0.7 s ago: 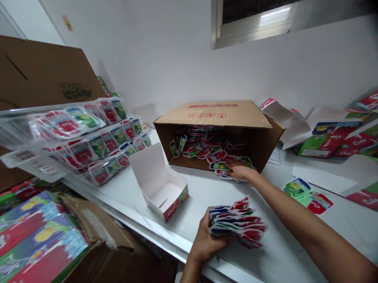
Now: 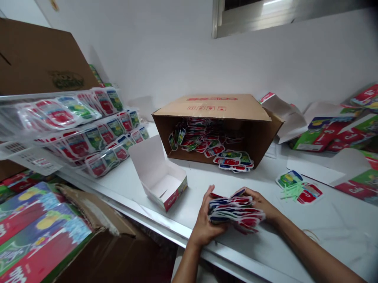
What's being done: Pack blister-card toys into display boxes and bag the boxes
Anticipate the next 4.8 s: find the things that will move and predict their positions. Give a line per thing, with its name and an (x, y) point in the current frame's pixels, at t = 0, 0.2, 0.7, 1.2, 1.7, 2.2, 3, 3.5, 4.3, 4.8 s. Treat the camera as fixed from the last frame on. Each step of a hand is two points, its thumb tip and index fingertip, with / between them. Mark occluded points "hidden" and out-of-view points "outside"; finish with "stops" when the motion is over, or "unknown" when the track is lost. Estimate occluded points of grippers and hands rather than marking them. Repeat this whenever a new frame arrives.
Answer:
red can-shaped blister card: (229, 163) (229, 163) (232, 158) (223, 193) hidden hidden hidden hidden hidden hidden
green can-shaped blister card: hidden hidden hidden (224, 159) (224, 159) (224, 159) (223, 187) hidden hidden hidden
red can-shaped blister card: hidden hidden hidden hidden hidden (242, 158) (242, 158) (244, 158) (222, 192) hidden
blue can-shaped blister card: hidden hidden hidden hidden hidden hidden (239, 167) (239, 167) (237, 167) (237, 184)
left hand: (229, 228)/(222, 199) (229, 225)/(211, 189) (229, 230)/(222, 205) (227, 229)/(218, 202) (229, 230)/(227, 205) unknown
right hand: (241, 201)/(235, 199) (243, 197)/(235, 196) (237, 156)/(233, 156) (225, 180)/(224, 187) (245, 166)/(238, 165) (237, 183)/(237, 192) (239, 183)/(238, 194) (244, 164)/(239, 164) (235, 170)/(233, 164) (238, 177)/(243, 188)

